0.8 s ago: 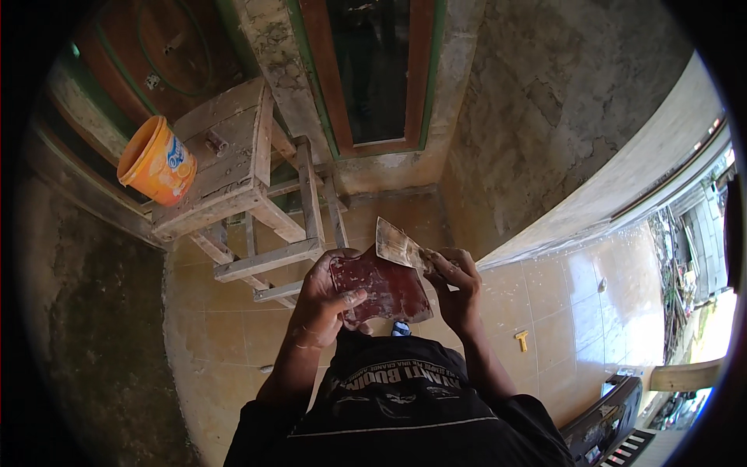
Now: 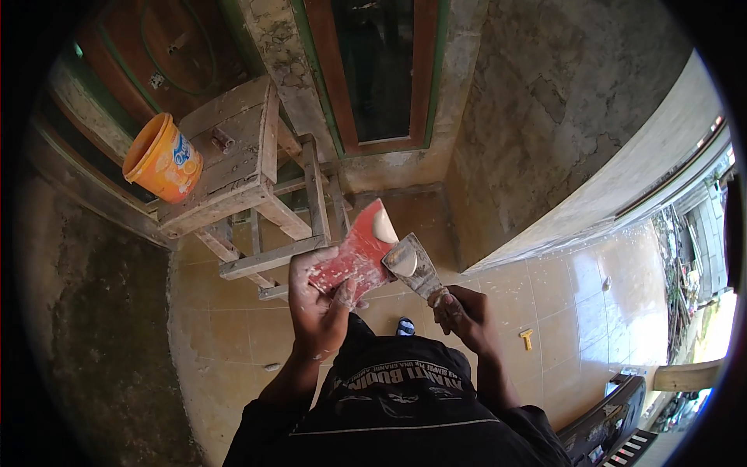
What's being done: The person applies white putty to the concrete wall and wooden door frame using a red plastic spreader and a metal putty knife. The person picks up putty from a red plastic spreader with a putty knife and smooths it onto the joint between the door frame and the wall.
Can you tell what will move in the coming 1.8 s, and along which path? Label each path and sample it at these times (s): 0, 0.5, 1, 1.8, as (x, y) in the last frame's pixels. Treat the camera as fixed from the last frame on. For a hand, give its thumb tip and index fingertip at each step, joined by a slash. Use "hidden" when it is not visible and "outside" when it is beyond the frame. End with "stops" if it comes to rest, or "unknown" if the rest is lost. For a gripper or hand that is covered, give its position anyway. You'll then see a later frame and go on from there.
red plastic spreader: (357, 255) (394, 288) (372, 282) (417, 260)
metal putty knife: (423, 277) (429, 250) (431, 273) (456, 278)
left hand: (353, 280)/(330, 250) (374, 293)/(368, 262) (350, 283)/(355, 252) (404, 277)/(398, 250)
right hand: (448, 294)/(433, 305) (441, 279)/(444, 256) (450, 279)/(447, 263) (477, 294)/(461, 309)

